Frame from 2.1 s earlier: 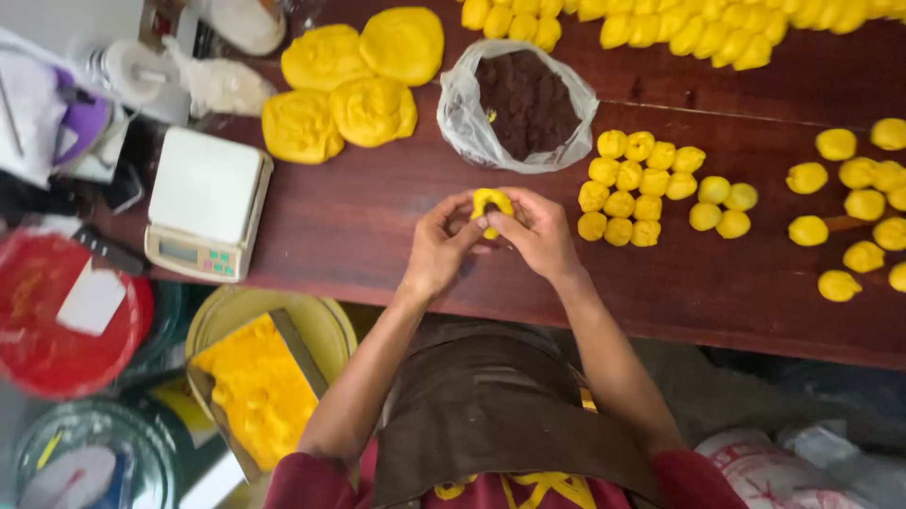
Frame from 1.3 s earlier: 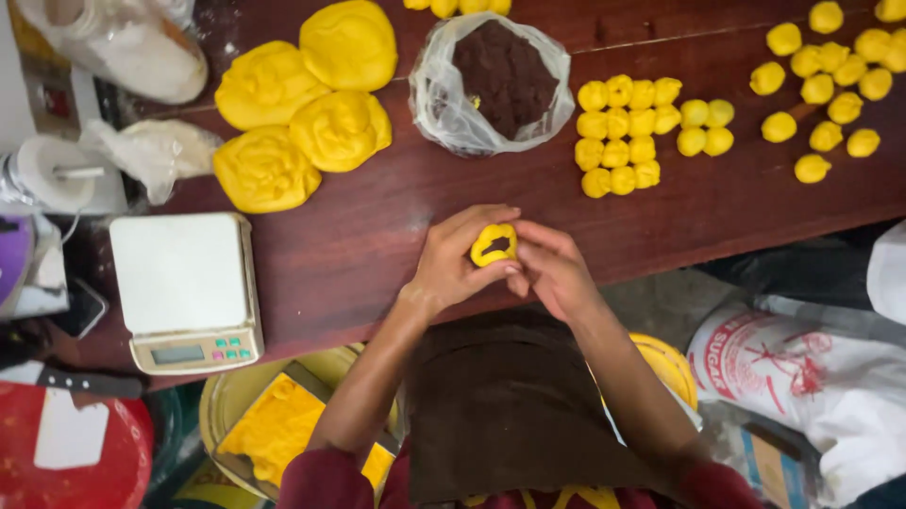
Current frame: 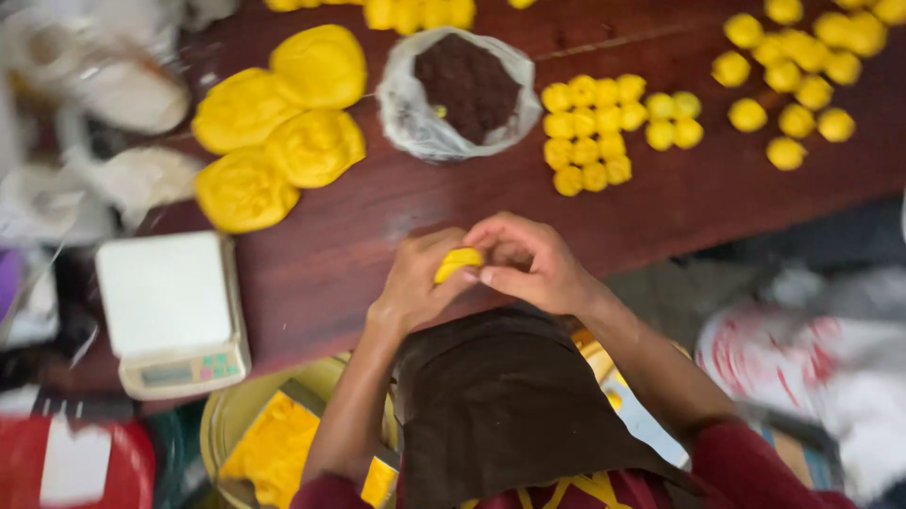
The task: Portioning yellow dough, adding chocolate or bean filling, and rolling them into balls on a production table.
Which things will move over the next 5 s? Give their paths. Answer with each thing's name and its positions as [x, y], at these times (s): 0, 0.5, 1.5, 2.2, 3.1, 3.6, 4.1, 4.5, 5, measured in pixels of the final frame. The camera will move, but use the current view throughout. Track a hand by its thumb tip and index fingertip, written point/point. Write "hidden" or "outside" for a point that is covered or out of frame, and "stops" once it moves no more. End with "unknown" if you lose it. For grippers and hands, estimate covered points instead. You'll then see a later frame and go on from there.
yellow dough ball: [459, 263] [493, 230] [461, 243] [499, 270] [613, 164] [626, 160] stops
yellow dough ball: hidden hidden hidden hidden [508, 15] [506, 56] [504, 102] [552, 206] [495, 228]
left hand: [481, 275]/[472, 256] [506, 230]/[504, 206] [492, 231]/[519, 195] [506, 258]/[527, 240] [388, 291]/[390, 273] [394, 250]/[394, 231] [389, 208]/[391, 183] [537, 211]/[537, 197] [474, 223]/[481, 216]
right hand: [478, 272]/[471, 251] [518, 243]/[507, 234] [478, 269]/[470, 237] [520, 272]/[513, 255] [598, 173]/[606, 163] [489, 74]/[499, 63] [522, 104]/[519, 90] [548, 210]/[551, 193] [511, 204]/[508, 199]

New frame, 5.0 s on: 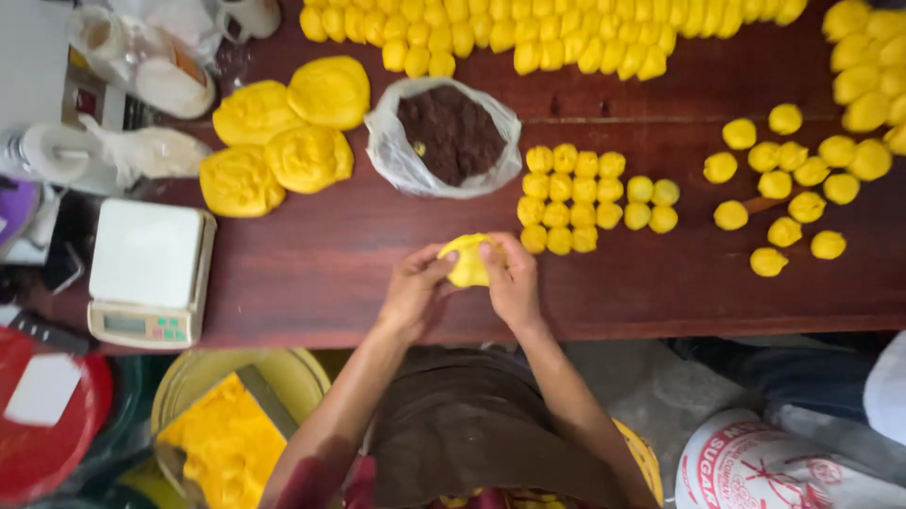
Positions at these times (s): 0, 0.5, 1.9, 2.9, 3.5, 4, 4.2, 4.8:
yellow dough ball: [469, 260] [400, 244] [438, 205] [459, 236] [463, 234] [506, 273] [501, 279] [400, 306]
left hand: [453, 253]/[462, 248] [400, 247]/[410, 242] [446, 203]/[457, 197] [447, 241]/[459, 220] [454, 233]/[464, 212] [481, 271]/[487, 259] [479, 276]/[480, 262] [418, 316]/[430, 281]
right hand: [491, 242]/[490, 237] [457, 148]/[481, 130] [458, 209]/[455, 183] [480, 167]/[484, 146] [484, 223]/[477, 220] [505, 271]/[512, 247] [491, 285]/[497, 256] [435, 326]/[419, 300]

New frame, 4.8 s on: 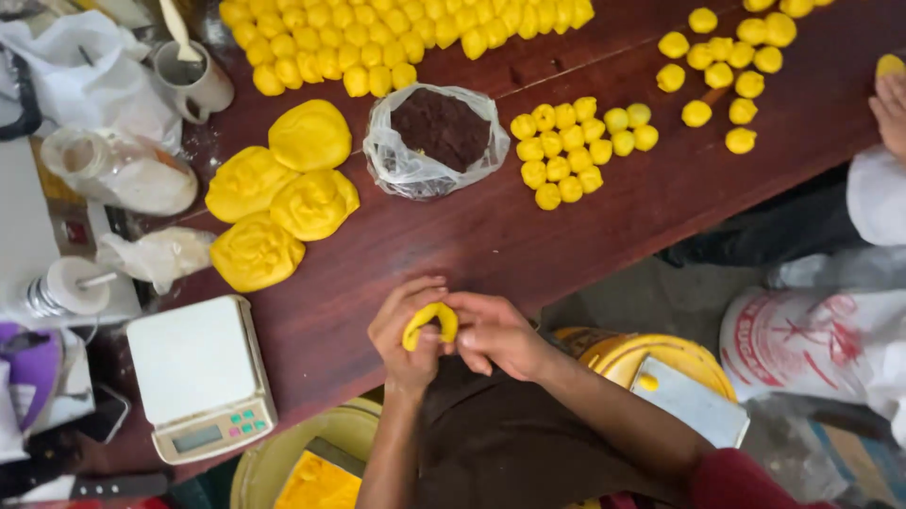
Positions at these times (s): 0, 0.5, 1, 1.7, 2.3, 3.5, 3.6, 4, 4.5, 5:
yellow dough ball: [430, 325] [460, 301] [426, 321] [453, 246] [450, 284] [483, 265] [509, 259] [572, 221] [565, 214] [586, 206]
left hand: [450, 328]/[444, 291] [451, 284]/[454, 274] [436, 316]/[408, 325] [426, 223]/[465, 212] [493, 292]/[455, 225] [493, 262]/[490, 230] [518, 260]/[496, 219] [534, 234]/[519, 210] [433, 295]/[450, 274] [436, 156]/[435, 142]
right hand: [465, 332]/[438, 314] [462, 313]/[452, 281] [446, 312]/[432, 311] [462, 265]/[444, 231] [468, 285]/[447, 272] [498, 273]/[489, 244] [517, 271]/[517, 240] [570, 229]/[576, 216] [567, 219]/[576, 209] [596, 257]/[612, 227]

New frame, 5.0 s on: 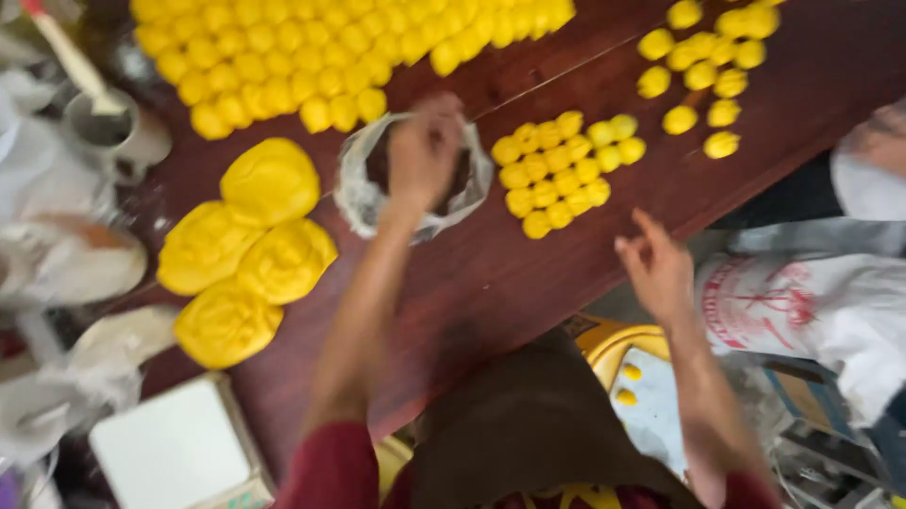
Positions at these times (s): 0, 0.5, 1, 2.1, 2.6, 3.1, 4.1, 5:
yellow dough ball: [444, 58] [465, 69] [556, 246] [426, 283] [451, 239] [467, 218] [519, 267] [510, 279]
left hand: [455, 129]/[454, 112] [465, 71]/[461, 48] [537, 259]/[526, 231] [422, 294]/[422, 277] [423, 249]/[441, 231] [450, 224]/[462, 202] [545, 301]/[496, 234] [530, 305]/[512, 227]
right hand: [622, 244]/[640, 212] [678, 284]/[686, 271] [565, 244]/[557, 228] [483, 160]/[458, 136] [461, 220]/[460, 200] [486, 205]/[473, 196] [525, 256]/[507, 244] [522, 271]/[505, 261]

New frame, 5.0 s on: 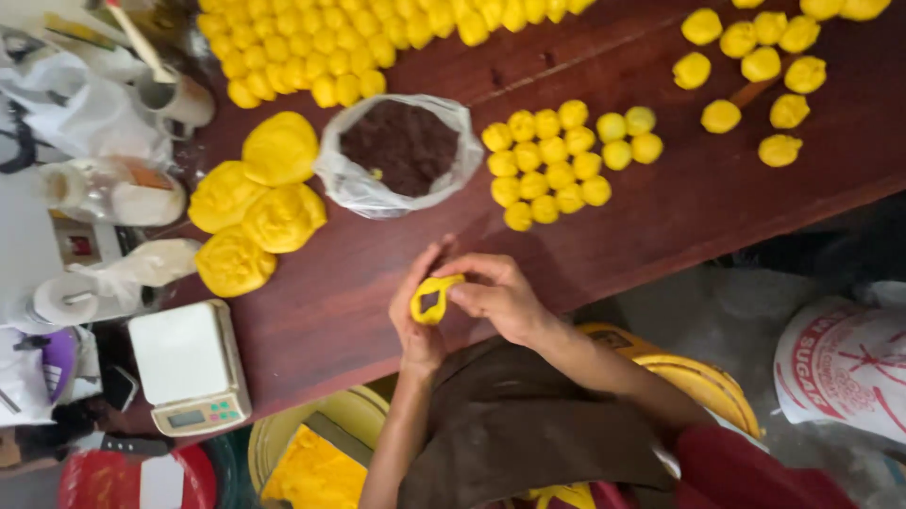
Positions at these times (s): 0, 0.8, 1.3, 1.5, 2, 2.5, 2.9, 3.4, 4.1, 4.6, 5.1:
yellow dough ball: [432, 298] [396, 290] [370, 308] [390, 310] [383, 303] [372, 280] [415, 295] [495, 268] [476, 239] [481, 257] [493, 255]
yellow dough ball: [372, 85] [372, 85] [372, 85] [372, 85] [372, 85] [372, 85] [372, 85] [372, 85] [372, 85] [372, 85] [339, 100]
left hand: [413, 327]/[437, 248] [435, 311]/[424, 293] [415, 288]/[424, 244] [388, 286]/[424, 244] [378, 331]/[377, 254] [371, 267]/[389, 243] [411, 287]/[431, 282] [475, 261]/[489, 251] [402, 262]/[383, 230] [297, 211]/[296, 201] [335, 107]/[345, 86]
right hand: [455, 292]/[442, 281] [418, 288]/[430, 291] [403, 341]/[391, 282] [430, 338]/[413, 277] [433, 283]/[427, 266] [374, 294]/[380, 259] [405, 298]/[405, 280] [492, 286]/[496, 251] [473, 248]/[488, 233] [486, 268]/[510, 245] [553, 256]/[582, 242]

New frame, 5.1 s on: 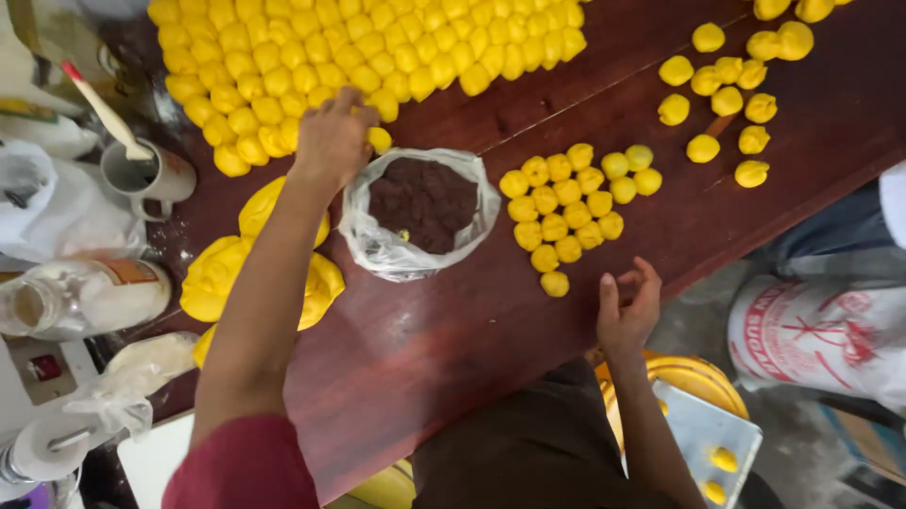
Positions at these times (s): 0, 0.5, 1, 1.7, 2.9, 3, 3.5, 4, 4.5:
yellow dough ball: [378, 140] [548, 284] [496, 304] [378, 284] [474, 302] [456, 304] [432, 303] [448, 268] [465, 281]
left hand: [363, 146]/[373, 123] [549, 290]/[533, 251] [494, 316]/[476, 290] [363, 289]/[379, 284] [470, 301]/[462, 284] [451, 306]/[445, 289] [426, 303]/[429, 286] [433, 268]/[442, 250] [436, 284]/[448, 265]
right hand: [607, 276]/[636, 260] [552, 271]/[544, 255] [500, 305]/[490, 290] [447, 178]/[462, 169] [503, 287]/[488, 255] [487, 234]/[480, 210] [420, 167]/[425, 144] [459, 253]/[451, 244] [481, 230]/[470, 221]

